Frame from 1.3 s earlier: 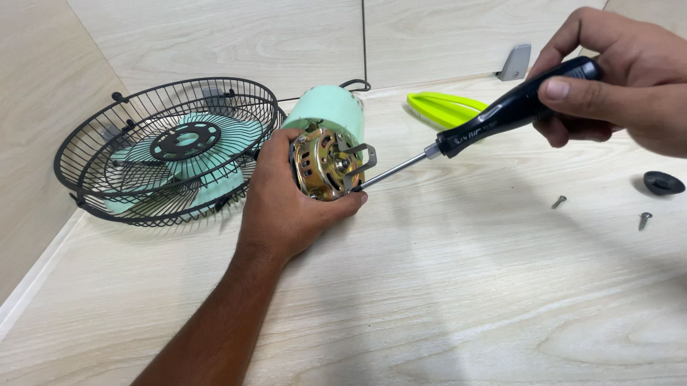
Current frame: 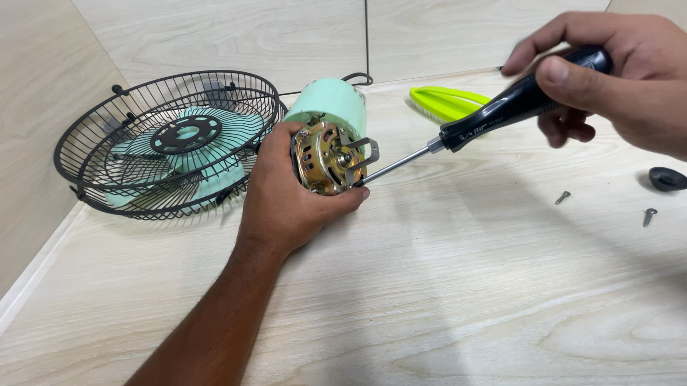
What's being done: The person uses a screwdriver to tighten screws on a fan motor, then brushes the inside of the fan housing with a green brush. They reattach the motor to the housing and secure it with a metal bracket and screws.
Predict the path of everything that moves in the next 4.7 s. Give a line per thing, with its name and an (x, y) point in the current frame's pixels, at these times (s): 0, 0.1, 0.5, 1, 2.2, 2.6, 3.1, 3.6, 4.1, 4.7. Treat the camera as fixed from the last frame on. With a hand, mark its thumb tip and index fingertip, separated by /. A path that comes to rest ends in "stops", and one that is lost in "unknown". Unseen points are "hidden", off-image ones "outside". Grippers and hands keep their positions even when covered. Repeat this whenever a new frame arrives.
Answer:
black-handled screwdriver: (494, 115) (494, 111) (494, 114) (496, 117) (514, 101) (511, 100) (499, 103) (504, 98) (505, 98) (502, 107)
brass-colored fan motor: (327, 159) (328, 158) (327, 160) (328, 160) (330, 184) stops
left hand: (368, 197)/(308, 134) (367, 197)/(308, 135) (368, 197)/(308, 135) (370, 201)/(310, 125) (338, 156)/(325, 153) (339, 153)/(327, 153) stops
right hand: (540, 86)/(524, 67) (539, 88)/(517, 53) (535, 103)/(513, 67) (544, 96)/(522, 81) (564, 104)/(549, 73) (559, 99)/(543, 69) (554, 82)/(536, 69) (546, 72)/(533, 69) (545, 100)/(546, 64) (542, 115)/(546, 67)

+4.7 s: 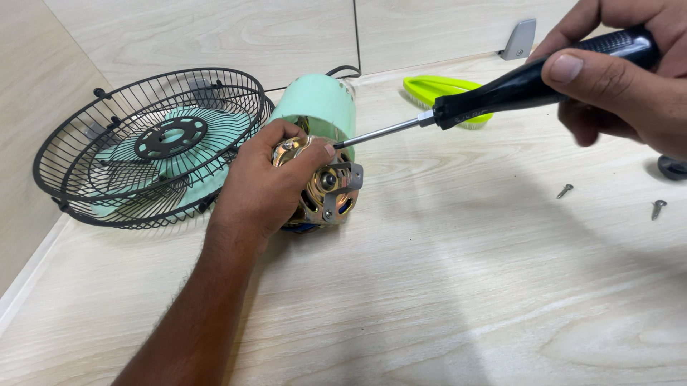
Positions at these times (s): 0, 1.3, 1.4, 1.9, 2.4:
black-handled screwdriver: (496, 95) (497, 75) (495, 69) stops
right hand: (539, 102)/(542, 50) (549, 82)/(532, 37) (548, 51)/(533, 21) (544, 45)/(532, 35) (552, 24)/(540, 20)

